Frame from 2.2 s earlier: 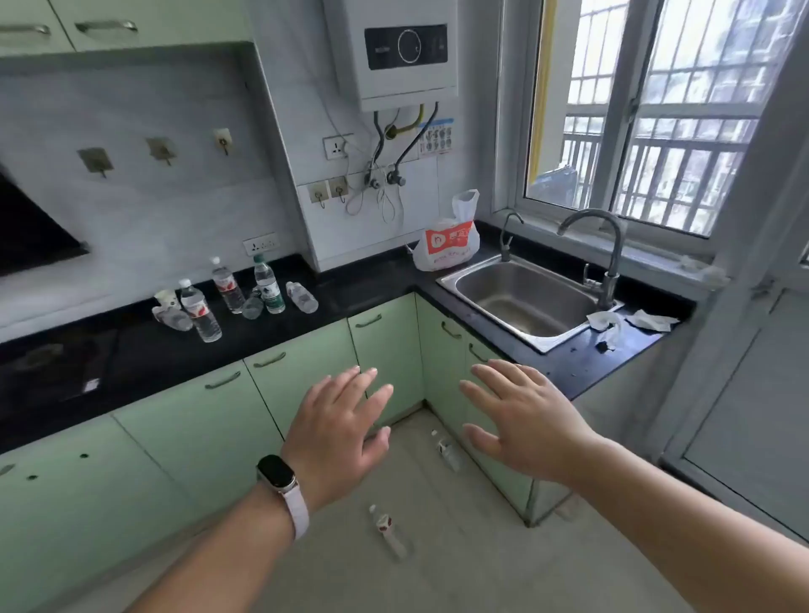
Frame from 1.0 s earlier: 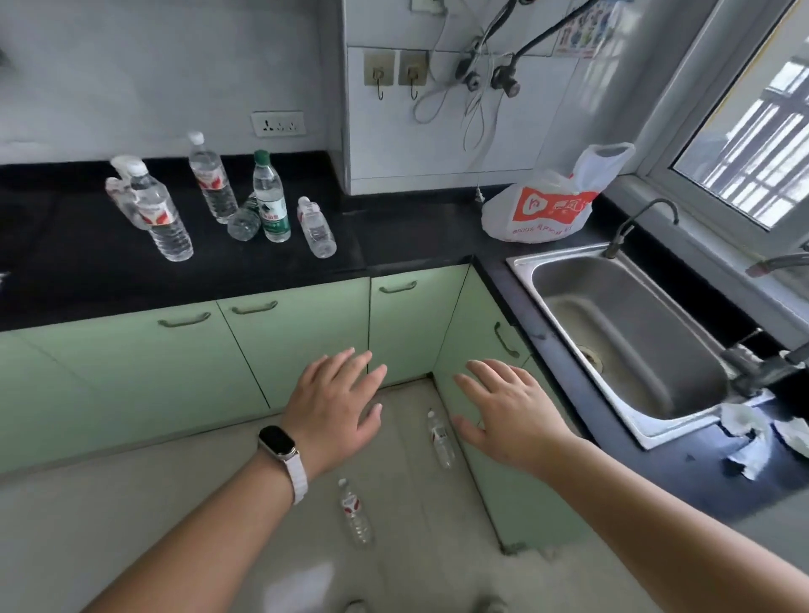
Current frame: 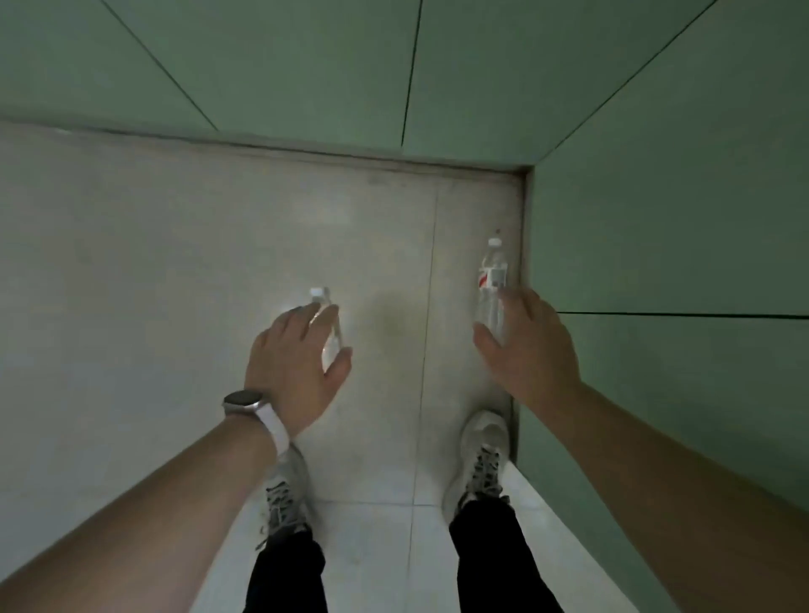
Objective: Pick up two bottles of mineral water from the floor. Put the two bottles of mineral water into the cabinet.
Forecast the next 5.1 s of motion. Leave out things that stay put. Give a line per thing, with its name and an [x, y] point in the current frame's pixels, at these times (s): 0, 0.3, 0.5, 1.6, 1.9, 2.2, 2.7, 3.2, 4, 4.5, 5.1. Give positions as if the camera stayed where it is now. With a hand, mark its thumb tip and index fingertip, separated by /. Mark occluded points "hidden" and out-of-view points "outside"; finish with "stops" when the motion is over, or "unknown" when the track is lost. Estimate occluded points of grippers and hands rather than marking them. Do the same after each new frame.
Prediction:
clear water bottle with red-and-white label: [329, 335] [329, 335] [329, 335] [313, 343] [199, 383] outside hidden hidden hidden hidden hidden
clear water bottle with red-and-white label: [492, 287] [492, 287] [492, 287] [431, 315] [351, 319] outside hidden hidden hidden hidden hidden
left hand: [346, 350]/[331, 318] [339, 347]/[319, 321] [343, 349]/[318, 324] [332, 351]/[296, 319] [233, 391]/[177, 365] outside unknown
right hand: [477, 324]/[500, 291] [471, 329]/[493, 305] [471, 318]/[497, 291] [418, 334]/[440, 308] [335, 362]/[374, 300] outside unknown

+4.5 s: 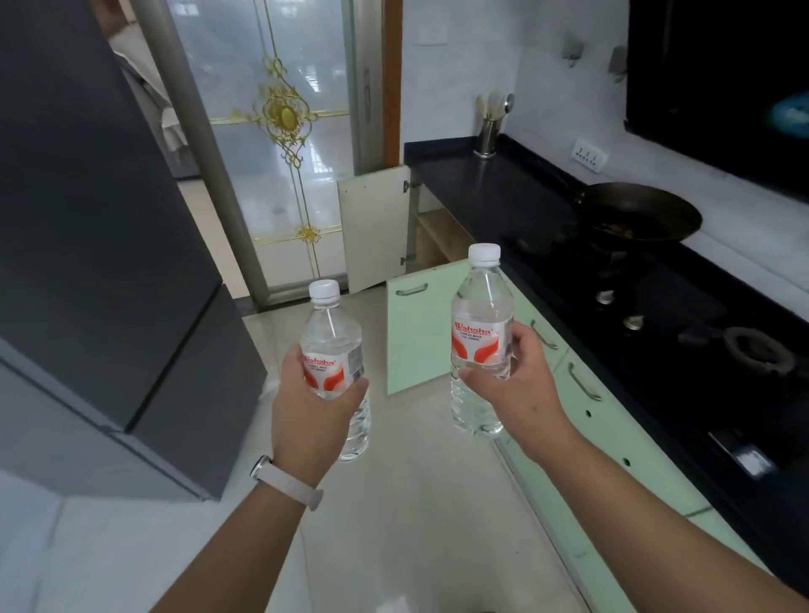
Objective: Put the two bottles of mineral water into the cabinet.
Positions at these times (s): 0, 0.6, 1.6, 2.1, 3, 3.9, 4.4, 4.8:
clear water bottle with red-and-white label: [335, 373] [319, 242] [286, 161] [307, 150] [375, 137] [390, 161] [398, 201] [409, 239]
clear water bottle with red-and-white label: [482, 343] [407, 223] [347, 155] [359, 150] [416, 147] [407, 167] [414, 214] [426, 254]
left hand: [364, 381]/[321, 346] [339, 251]/[311, 224] [300, 165]/[282, 147] [317, 156]/[306, 138] [382, 141]/[378, 129] [392, 166]/[395, 157] [399, 207]/[402, 196] [410, 246]/[412, 236]
right hand: [460, 370]/[489, 327] [392, 234]/[410, 216] [334, 158]/[351, 146] [345, 153]/[363, 142] [404, 147]/[422, 144] [397, 164]/[414, 167] [404, 213]/[421, 216] [416, 252]/[432, 253]

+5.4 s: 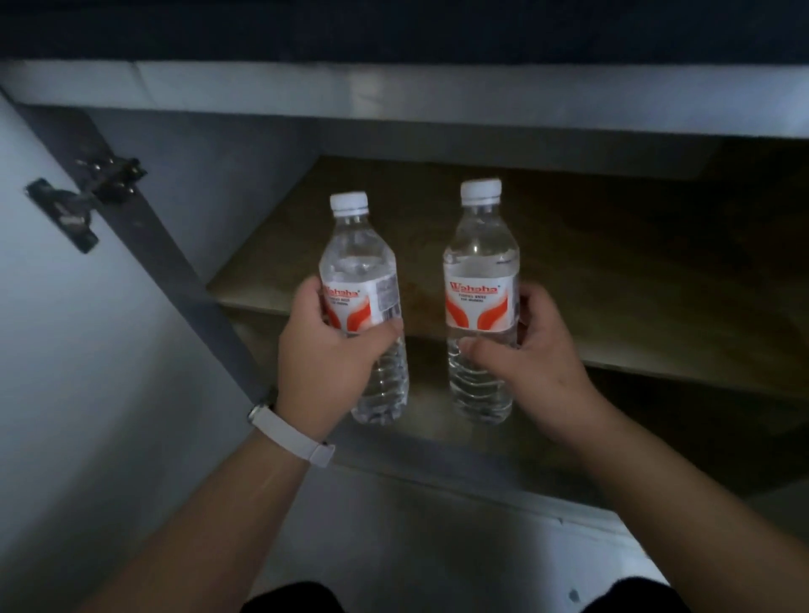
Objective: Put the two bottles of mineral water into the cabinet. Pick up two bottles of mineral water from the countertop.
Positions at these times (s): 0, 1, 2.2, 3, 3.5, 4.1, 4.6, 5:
clear water bottle with red-and-white label: [364, 311] [366, 192] hidden hidden hidden hidden hidden hidden
clear water bottle with red-and-white label: [480, 303] [495, 180] hidden hidden hidden hidden hidden hidden
left hand: [396, 324]/[352, 284] [397, 206]/[347, 164] [371, 359]/[365, 316] unknown
right hand: [460, 342]/[493, 283] [474, 203]/[508, 163] [483, 338]/[493, 327] unknown

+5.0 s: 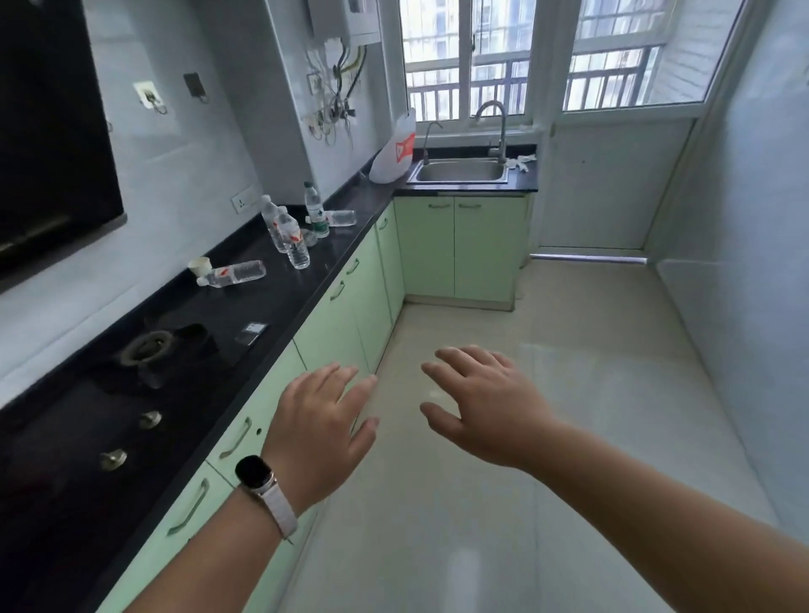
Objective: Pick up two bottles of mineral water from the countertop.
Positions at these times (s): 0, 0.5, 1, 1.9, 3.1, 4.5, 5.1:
clear water bottle with red Chinese-lettered label: [233, 273] [233, 273] [233, 273] [233, 273] [233, 273] [233, 252] [232, 220]
clear water bottle with red Wahaha label: [292, 238] [292, 238] [292, 238] [292, 238] [292, 238] [286, 235] [272, 211]
left hand: [370, 416]/[363, 384] [344, 301]/[341, 286] [319, 252]/[317, 245] [323, 221]/[312, 221] [263, 258]/[250, 264] [254, 250]/[235, 254] [248, 213]/[232, 221]
right hand: [426, 404]/[431, 373] [389, 295]/[399, 282] [353, 236]/[361, 228] [352, 200]/[349, 201] [299, 239]/[292, 231] [289, 239]/[282, 236] [277, 218]/[266, 213]

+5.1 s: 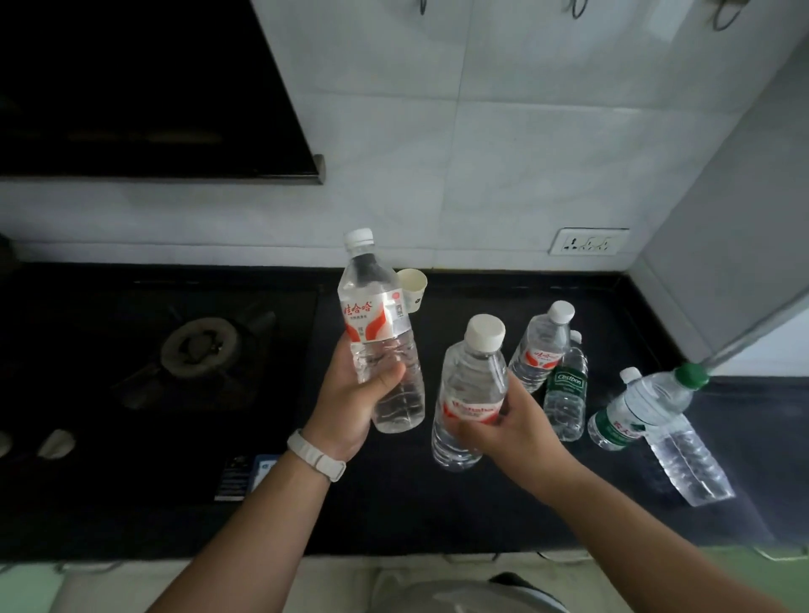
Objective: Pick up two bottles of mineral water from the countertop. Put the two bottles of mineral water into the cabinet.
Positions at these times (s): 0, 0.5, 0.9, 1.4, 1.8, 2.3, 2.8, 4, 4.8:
clear water bottle with red Chinese-lettered label: [382, 334] [443, 395] [417, 522] outside hidden hidden hidden hidden hidden
clear water bottle with red Wahaha label: [469, 396] [553, 428] [551, 509] outside hidden hidden hidden hidden hidden
left hand: [405, 362]/[391, 331] [466, 431]/[449, 387] [464, 572]/[423, 514] outside unknown
right hand: [446, 429]/[460, 380] [542, 476]/[540, 411] [555, 576]/[534, 488] outside unknown

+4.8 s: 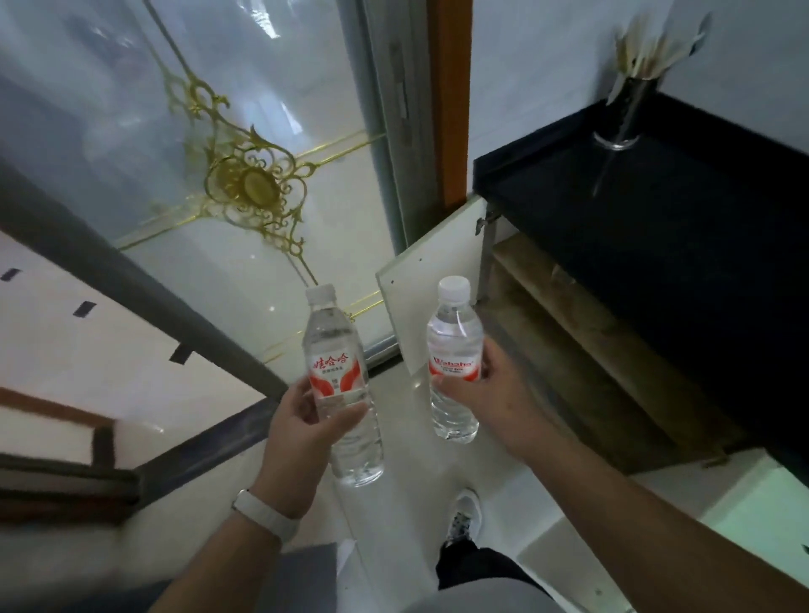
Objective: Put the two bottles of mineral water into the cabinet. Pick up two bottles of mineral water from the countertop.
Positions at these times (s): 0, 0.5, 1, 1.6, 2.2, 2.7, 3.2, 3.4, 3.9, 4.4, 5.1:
clear water bottle with red Chinese-lettered label: [341, 386] [433, 267] [459, 239] [478, 255] [505, 310] [538, 293] [587, 283] [591, 281] [591, 284] [585, 290] hidden
clear water bottle with red Wahaha label: [455, 360] [523, 276] [535, 263] [531, 274] [544, 329] [577, 313] [634, 316] [648, 316] [648, 317] [631, 320] hidden
left hand: [365, 409]/[340, 379] [448, 299]/[429, 275] [461, 265]/[461, 243] [480, 277]/[475, 258] [507, 329]/[505, 312] [537, 313]/[536, 293] [590, 297]/[588, 270] [595, 294]/[592, 267] [590, 302]/[589, 270] [564, 317]/[574, 299] [524, 289]/[531, 283]
right hand: [434, 382]/[447, 348] [499, 294]/[517, 274] [516, 276]/[542, 268] [512, 285]/[536, 283] [531, 334]/[548, 329] [562, 315]/[581, 309] [621, 311]/[645, 307] [633, 312]/[660, 307] [630, 314]/[657, 311] [609, 343]/[630, 334] [579, 315]/[601, 303]

